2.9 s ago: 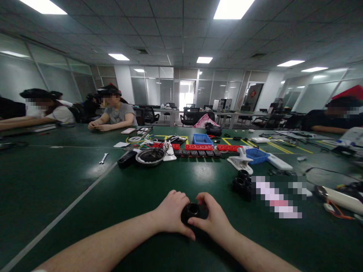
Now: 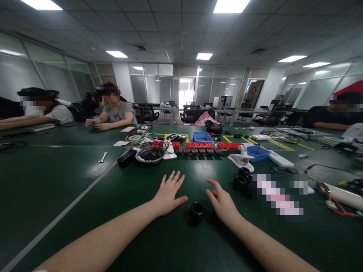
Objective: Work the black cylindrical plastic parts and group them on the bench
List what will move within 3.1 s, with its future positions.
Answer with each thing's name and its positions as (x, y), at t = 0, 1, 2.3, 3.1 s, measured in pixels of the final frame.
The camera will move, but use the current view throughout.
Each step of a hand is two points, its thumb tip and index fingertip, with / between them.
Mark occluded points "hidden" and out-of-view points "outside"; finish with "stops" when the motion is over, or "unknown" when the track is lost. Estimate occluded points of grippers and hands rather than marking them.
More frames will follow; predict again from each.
right hand: (207, 190)/(205, 182) (200, 199)/(206, 183) (206, 195)/(208, 189) (217, 237)/(203, 206)

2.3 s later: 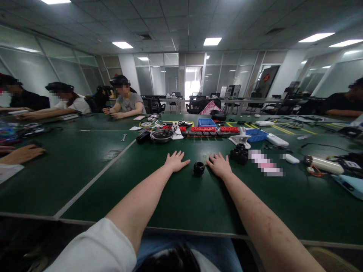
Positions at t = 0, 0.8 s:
left hand: (191, 160)/(185, 153) (200, 172)/(201, 153)
right hand: (207, 160)/(209, 158) (212, 179)/(204, 165)

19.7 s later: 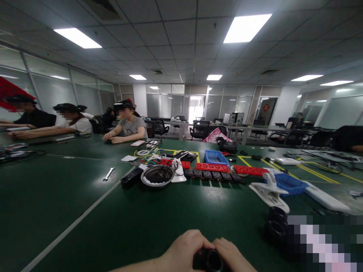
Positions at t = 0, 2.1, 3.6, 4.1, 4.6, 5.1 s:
black cylindrical plastic part: (211, 261) (211, 270) outside outside (212, 271) outside
left hand: outside/(214, 253) outside/(209, 262) outside/(208, 261) outside/(211, 268) outside/(209, 266) outside

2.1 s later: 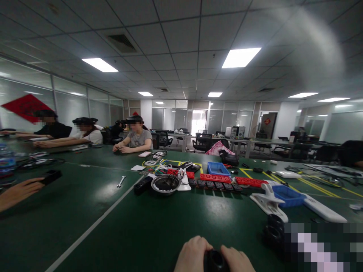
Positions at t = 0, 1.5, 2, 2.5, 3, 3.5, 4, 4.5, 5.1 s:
black cylindrical plastic part: (214, 261) (216, 265) (217, 264) (216, 263) (219, 270) (219, 271) (216, 266) (217, 269) (216, 266)
left hand: outside/(213, 255) outside/(212, 254) outside/(215, 259) outside/(213, 258) outside/(218, 262) outside/(217, 261) outside/(212, 257) outside/(226, 260) outside/(216, 258)

